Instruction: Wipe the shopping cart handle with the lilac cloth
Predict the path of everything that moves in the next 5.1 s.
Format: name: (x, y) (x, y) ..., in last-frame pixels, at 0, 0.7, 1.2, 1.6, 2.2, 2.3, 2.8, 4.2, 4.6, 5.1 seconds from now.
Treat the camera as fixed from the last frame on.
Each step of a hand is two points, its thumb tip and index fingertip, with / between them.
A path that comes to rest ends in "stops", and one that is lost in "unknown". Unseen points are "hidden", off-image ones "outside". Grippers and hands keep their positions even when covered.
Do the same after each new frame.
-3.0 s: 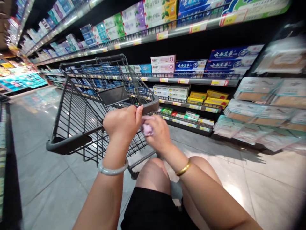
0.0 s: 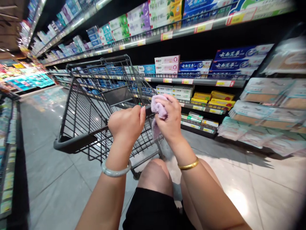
lilac cloth: (159, 111) (161, 107) (149, 115) (157, 117) (164, 118) (156, 119) (151, 124) (164, 118) stops
left hand: (144, 108)/(138, 116) (144, 113)/(141, 110) (142, 115)/(140, 113) (144, 114)/(142, 110) (148, 114)/(139, 115) (147, 114)/(139, 115) (141, 116)/(137, 116) (142, 118)/(133, 120) (147, 105)/(141, 106) (157, 107)/(143, 118)
right hand: (161, 112)/(157, 101) (160, 112)/(156, 102) (152, 118)/(146, 108) (157, 118)/(153, 110) (161, 118)/(159, 111) (156, 121)/(154, 113) (152, 125)/(148, 118) (163, 119)/(160, 111) (164, 115)/(162, 107) (163, 115)/(160, 107)

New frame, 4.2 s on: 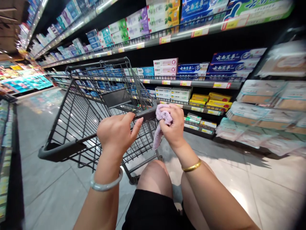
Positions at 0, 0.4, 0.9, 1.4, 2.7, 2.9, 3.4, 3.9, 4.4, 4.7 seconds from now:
dark grey shopping cart: (104, 112) (105, 111) (104, 115) (98, 117) stops
lilac cloth: (162, 119) (162, 118) (161, 119) (156, 122) (154, 123) (155, 122) (153, 123) (155, 123) (157, 123) (154, 125)
left hand: (141, 119)/(132, 121) (145, 107)/(140, 108) (155, 109)/(142, 119) (147, 119)/(133, 131) (143, 124)/(130, 138) stops
right hand: (161, 121)/(158, 113) (162, 117)/(160, 109) (161, 117)/(159, 109) (154, 121)/(151, 114) (153, 123)/(151, 114) (153, 123)/(152, 112) (152, 125)/(150, 115) stops

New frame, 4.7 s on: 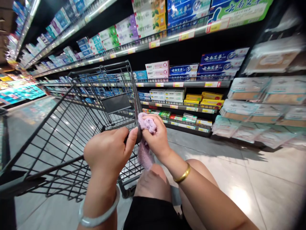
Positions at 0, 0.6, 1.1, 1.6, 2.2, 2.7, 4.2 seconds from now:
lilac cloth: (146, 129) (145, 129) (145, 127) (147, 127) (144, 129) (144, 129) (132, 133)
left hand: (135, 130)/(123, 144) (134, 130)/(123, 144) (134, 129)/(123, 144) (134, 130)/(123, 144) (133, 129)/(123, 144) (131, 129)/(123, 143) (114, 134)/(114, 129)
right hand: (145, 129)/(142, 120) (144, 130)/(141, 121) (145, 129)/(143, 120) (146, 128)/(144, 119) (143, 131)/(141, 120) (144, 130)/(142, 120) (130, 136)/(127, 125)

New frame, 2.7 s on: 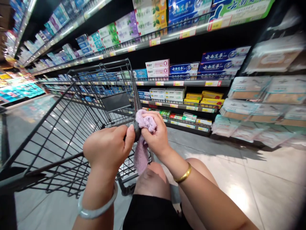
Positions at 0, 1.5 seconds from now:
lilac cloth: (144, 128) (132, 132)
left hand: (131, 128)/(122, 141) (114, 133)/(114, 128)
right hand: (144, 128)/(142, 119) (130, 134)/(127, 124)

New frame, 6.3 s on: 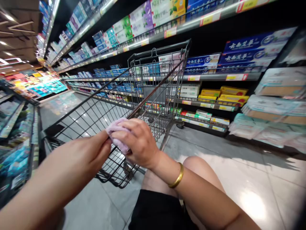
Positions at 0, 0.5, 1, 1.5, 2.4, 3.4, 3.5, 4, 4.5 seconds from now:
dark grey shopping cart: (120, 114) (122, 113) (120, 115) (122, 115) (122, 114) (130, 111) (128, 110) (129, 107) (127, 114)
lilac cloth: (119, 134) (134, 133) (135, 138) (127, 149) (143, 140) (144, 146) (142, 142) (141, 129) (132, 126)
right hand: (124, 139)/(115, 132) (136, 137)/(127, 130) (133, 146)/(126, 139) (127, 153)/(119, 150) (141, 144)/(136, 139) (143, 142)/(140, 137) (140, 141)/(137, 135) (141, 131)/(137, 125) (135, 129)/(129, 122)

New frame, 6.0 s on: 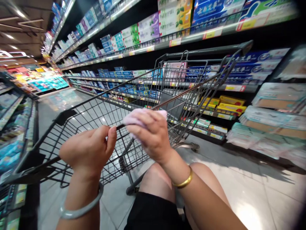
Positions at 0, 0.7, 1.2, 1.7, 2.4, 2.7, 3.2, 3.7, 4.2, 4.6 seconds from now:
dark grey shopping cart: (138, 118) (134, 122) (133, 122) (132, 123) (132, 120) (130, 121) (128, 120) (128, 119) (128, 120) (129, 121)
lilac cloth: (139, 120) (148, 129) (142, 134) (143, 140) (153, 128) (152, 127) (160, 121) (185, 107) (191, 105) (195, 107)
left hand: (112, 129)/(104, 143) (109, 128)/(101, 139) (111, 120)/(109, 125) (137, 114)/(131, 119) (113, 112)/(111, 123) (108, 115)/(107, 125) (147, 101)/(144, 100) (144, 102)/(140, 113) (138, 107)/(135, 117) (138, 107)/(134, 118)
right hand: (137, 129)/(129, 127) (143, 137)/(137, 135) (141, 140)/(136, 138) (138, 144)/(134, 142) (151, 133)/(145, 130) (149, 133)/(144, 131) (160, 122)/(156, 117) (183, 107)/(182, 100) (189, 106)/(189, 98) (195, 108)/(195, 100)

